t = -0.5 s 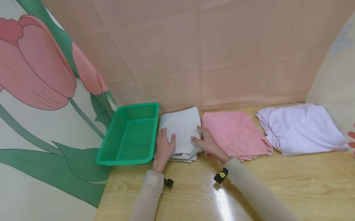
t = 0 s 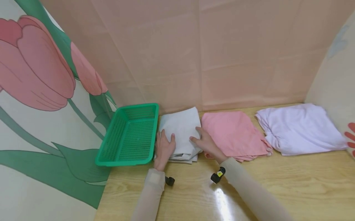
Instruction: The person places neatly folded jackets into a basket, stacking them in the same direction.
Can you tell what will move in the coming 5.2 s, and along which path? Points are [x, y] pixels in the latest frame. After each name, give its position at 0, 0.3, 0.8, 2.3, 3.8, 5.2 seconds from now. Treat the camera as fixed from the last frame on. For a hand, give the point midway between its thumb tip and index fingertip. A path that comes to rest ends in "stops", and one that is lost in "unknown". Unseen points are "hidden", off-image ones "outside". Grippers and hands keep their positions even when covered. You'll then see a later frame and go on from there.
folded light grey jacket: [180, 134] [180, 134] [181, 134] [183, 132] [186, 127] [156, 122]
left hand: [175, 132] [176, 132] [176, 132] [175, 130] [176, 124] [145, 118]
right hand: [200, 132] [200, 132] [200, 133] [202, 128] [206, 119] [180, 115]

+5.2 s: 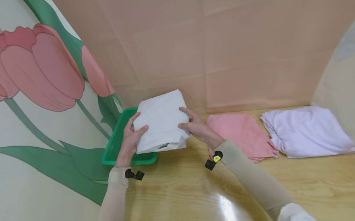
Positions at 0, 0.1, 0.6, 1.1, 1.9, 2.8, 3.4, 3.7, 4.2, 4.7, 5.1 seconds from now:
folded light grey jacket: [161, 122] [160, 123] [149, 122] [141, 123] [135, 128] [136, 131] [139, 135] [142, 135] stops
left hand: [150, 119] [149, 119] [138, 120] [131, 123] [125, 127] [125, 130] [124, 123] [129, 122] [138, 121] [147, 121] [157, 120]
right hand: [185, 116] [183, 117] [172, 116] [163, 117] [156, 124] [157, 129] [155, 128] [156, 126] [165, 125] [177, 124] [190, 124]

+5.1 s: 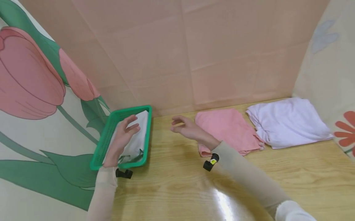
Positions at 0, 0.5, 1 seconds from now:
left hand: [144, 121] [160, 122] [174, 125]
right hand: [178, 123] [199, 118] [217, 118]

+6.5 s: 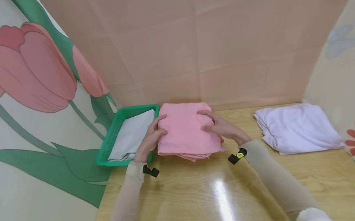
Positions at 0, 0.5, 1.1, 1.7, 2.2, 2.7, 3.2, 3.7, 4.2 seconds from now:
folded pink jacket: [187, 130] [171, 128] [155, 127] [141, 126] [133, 127] [126, 126] [125, 126] [127, 131] [129, 132]
left hand: [174, 123] [157, 121] [139, 120] [127, 121] [119, 120] [112, 120] [111, 122] [117, 127] [120, 129]
right hand: [206, 120] [190, 118] [173, 115] [160, 116] [152, 116] [145, 115] [144, 117] [146, 122] [149, 126]

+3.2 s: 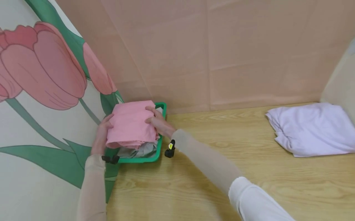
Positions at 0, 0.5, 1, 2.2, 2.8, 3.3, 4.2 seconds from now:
folded pink jacket: [132, 124] [134, 129] [136, 130] [138, 129] stops
left hand: [119, 120] [125, 124] [128, 127] [130, 121] [142, 115] [154, 114] [179, 111]
right hand: [151, 115] [154, 120] [156, 124] [160, 121] [169, 117] [180, 116] [219, 110]

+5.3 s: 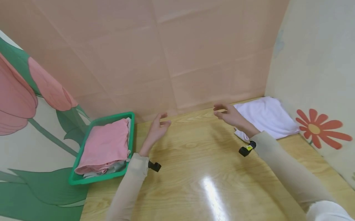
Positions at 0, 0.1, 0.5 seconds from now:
left hand: [176, 117] [178, 117] [187, 118]
right hand: [221, 109] [224, 108] [240, 107]

